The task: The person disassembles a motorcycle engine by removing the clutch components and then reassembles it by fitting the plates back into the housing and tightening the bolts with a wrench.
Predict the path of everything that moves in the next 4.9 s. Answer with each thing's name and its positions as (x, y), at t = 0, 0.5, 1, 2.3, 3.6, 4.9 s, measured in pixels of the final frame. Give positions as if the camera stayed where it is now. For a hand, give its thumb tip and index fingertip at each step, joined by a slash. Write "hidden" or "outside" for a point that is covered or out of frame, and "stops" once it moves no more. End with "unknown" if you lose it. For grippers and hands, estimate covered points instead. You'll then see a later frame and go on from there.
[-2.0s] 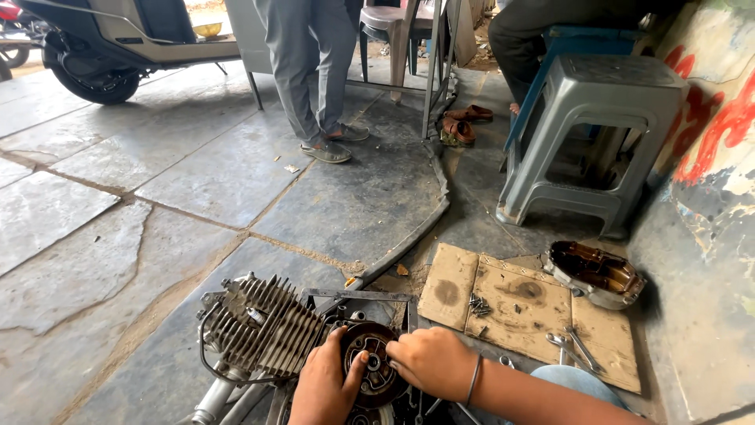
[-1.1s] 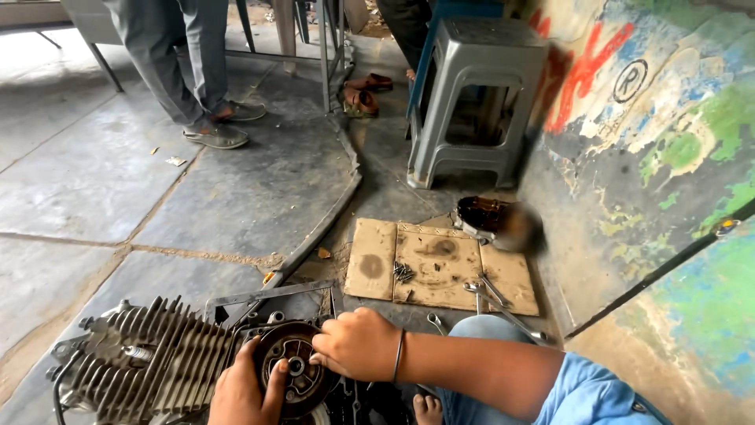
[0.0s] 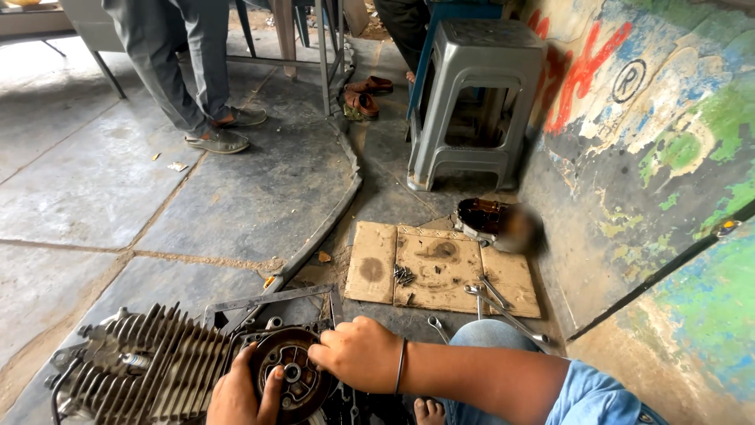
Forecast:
left hand: (278, 371)/(250, 344) (281, 375)/(252, 348) (281, 375)/(254, 346) (281, 373)/(255, 346) (288, 370)/(255, 348) (305, 371)/(276, 344)
right hand: (328, 364)/(324, 357) (322, 379)/(315, 359) (318, 378)/(327, 359) (325, 367)/(320, 356) (320, 364)/(332, 356) (337, 362)/(343, 350)

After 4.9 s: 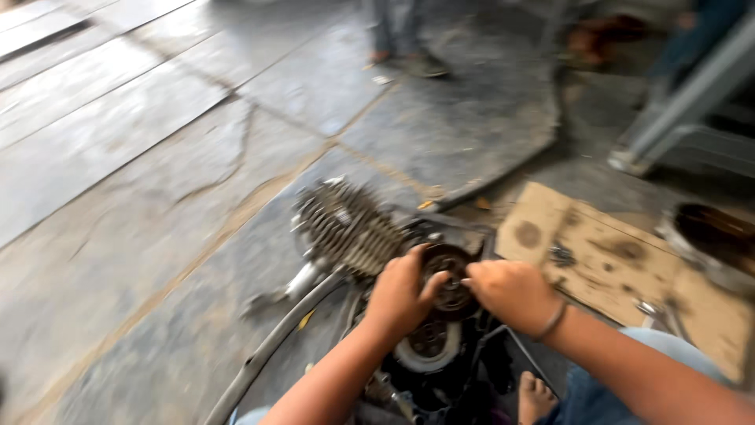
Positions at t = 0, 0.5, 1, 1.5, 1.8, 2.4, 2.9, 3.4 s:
right hand: (469, 285)/(479, 278) (468, 291)/(475, 278) (471, 294)/(471, 276) (479, 290)/(473, 274) (479, 291)/(475, 271) (481, 293)/(466, 273) (487, 289)/(465, 272) (483, 284)/(468, 267)

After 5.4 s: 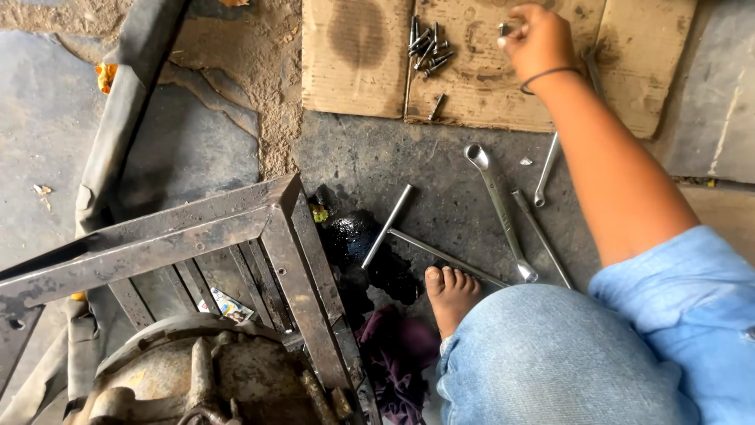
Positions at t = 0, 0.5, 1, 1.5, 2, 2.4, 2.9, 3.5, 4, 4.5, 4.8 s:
small metal bolt: (505, 28) (489, 62) (421, 74) outside outside outside outside outside hidden hidden hidden
right hand: (502, 43)/(508, 19) (491, 58)/(494, 54) (431, 71)/(431, 69) outside outside outside outside outside outside outside outside

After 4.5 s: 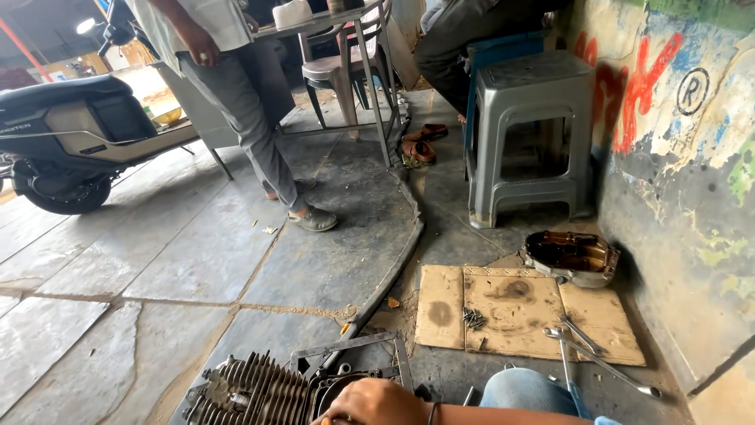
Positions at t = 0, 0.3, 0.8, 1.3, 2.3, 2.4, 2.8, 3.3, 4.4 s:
left hand: (330, 407)/(340, 397) (328, 412)/(332, 400) (337, 412)/(334, 411) (340, 415)/(336, 412) (340, 415)/(331, 405) (341, 415)/(332, 404) (337, 413)/(336, 408) (342, 414)/(344, 415) (336, 411)/(341, 413)

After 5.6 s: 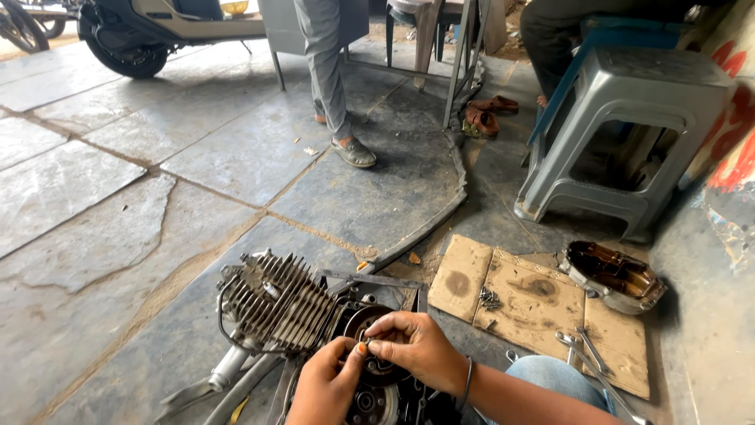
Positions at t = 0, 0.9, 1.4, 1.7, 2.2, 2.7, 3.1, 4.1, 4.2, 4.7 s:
small metal bolt: (365, 340) (368, 349) (373, 318) (374, 322) (373, 327) hidden hidden hidden hidden hidden
left hand: (361, 350)/(361, 354) (341, 371)/(334, 368) (347, 365)/(339, 360) (343, 356)/(342, 346) (347, 327)/(338, 317) (347, 318)/(319, 300) (342, 320)/(314, 301) (322, 323)/(290, 306) stops
right hand: (375, 347)/(369, 336) (378, 356)/(369, 342) (382, 323)/(375, 310) (383, 328)/(373, 318) (374, 332)/(381, 321) (369, 336)/(383, 316) (382, 335)/(384, 323) (362, 326)/(375, 318) (362, 323)/(381, 316) (357, 327)/(369, 314)

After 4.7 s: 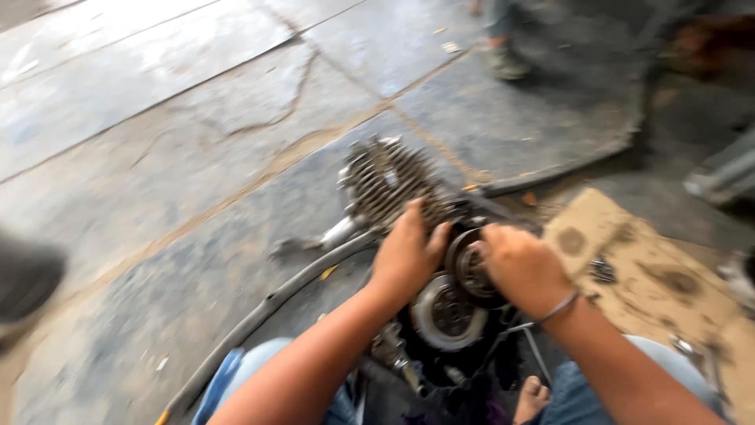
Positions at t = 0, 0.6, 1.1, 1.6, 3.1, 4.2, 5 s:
left hand: (445, 227)/(418, 200) (442, 234)/(424, 207) (438, 232)/(417, 204) (441, 234)/(422, 205) (456, 246)/(437, 219) (460, 253)/(449, 238) (461, 251)/(449, 235)
right hand: (476, 250)/(493, 242) (472, 253)/(493, 258) (484, 260)/(506, 256) (486, 264)/(499, 257) (500, 267)/(499, 254) (488, 255)/(504, 255) (495, 258)/(499, 247)

